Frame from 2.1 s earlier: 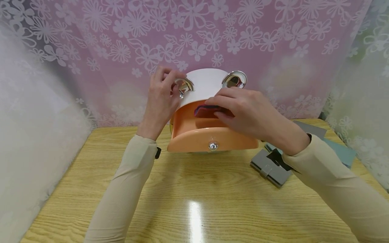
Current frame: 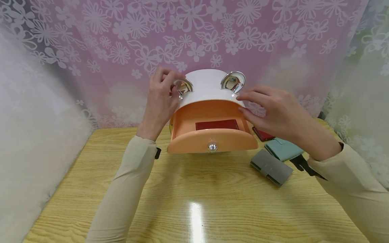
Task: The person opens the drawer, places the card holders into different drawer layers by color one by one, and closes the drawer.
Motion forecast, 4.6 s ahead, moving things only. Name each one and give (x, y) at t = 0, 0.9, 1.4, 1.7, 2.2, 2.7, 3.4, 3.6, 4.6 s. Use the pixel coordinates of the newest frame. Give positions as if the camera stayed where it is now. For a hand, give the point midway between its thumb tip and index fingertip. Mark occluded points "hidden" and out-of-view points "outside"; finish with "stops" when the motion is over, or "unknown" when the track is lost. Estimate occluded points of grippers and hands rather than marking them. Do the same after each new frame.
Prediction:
red card holder: (264, 134) (264, 134) (264, 134) (264, 134) (264, 134) (264, 134) (264, 134) (264, 134) (257, 130)
right hand: (243, 108) (262, 114) (267, 117) (266, 118) (266, 121) (266, 123) (265, 127) (264, 128) (261, 128)

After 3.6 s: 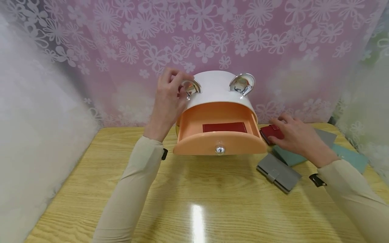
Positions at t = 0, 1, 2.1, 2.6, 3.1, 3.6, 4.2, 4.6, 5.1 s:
red card holder: (274, 133) (270, 133) (272, 128) (275, 124) (275, 125) (276, 127) (281, 127) (283, 125) (286, 124)
right hand: (272, 132) (268, 132) (272, 131) (277, 130) (280, 128) (280, 129) (286, 129) (288, 129) (292, 129)

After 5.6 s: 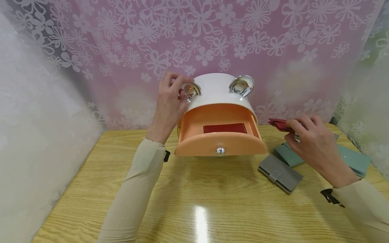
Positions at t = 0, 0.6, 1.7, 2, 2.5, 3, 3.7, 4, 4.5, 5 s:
red card holder: (282, 125) (282, 126) (284, 125) (283, 124) (282, 122) (280, 119) (265, 118) (255, 118) (245, 117) (236, 114)
right hand: (292, 129) (292, 132) (296, 132) (298, 132) (298, 128) (302, 124) (286, 121) (278, 120) (259, 120) (250, 117)

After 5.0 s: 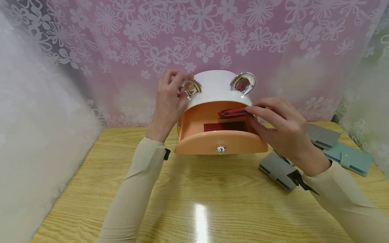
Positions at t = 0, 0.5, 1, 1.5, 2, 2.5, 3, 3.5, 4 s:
red card holder: (238, 113) (231, 112) (229, 114) (230, 115) stops
right hand: (251, 115) (242, 114) (241, 120) (242, 124) (245, 122) (249, 118) (248, 130) (237, 151) (227, 156)

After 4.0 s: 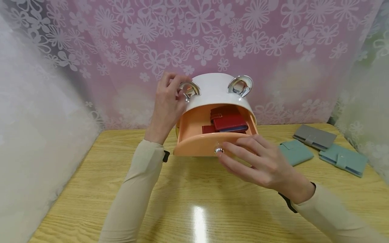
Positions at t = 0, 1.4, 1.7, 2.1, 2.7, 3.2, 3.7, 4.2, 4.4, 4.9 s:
orange drawer: (219, 138) (216, 131) (216, 130) (216, 128) (216, 126) (216, 124) (216, 122) (216, 119) stops
right hand: (224, 157) (220, 142) (220, 140) (220, 139) (220, 136) (219, 133) (219, 130) stops

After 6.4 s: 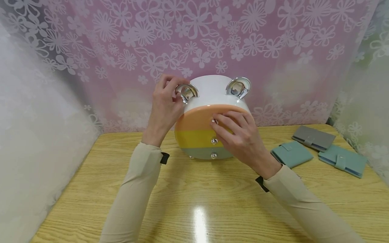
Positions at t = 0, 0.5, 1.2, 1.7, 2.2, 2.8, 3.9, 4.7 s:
yellow drawer: (211, 138) (211, 138) (211, 138) (214, 139) (214, 139) (215, 139) (218, 141) (220, 142)
right hand: (216, 127) (215, 131) (216, 146) (215, 143) (215, 144) (215, 145) (217, 150) (218, 151)

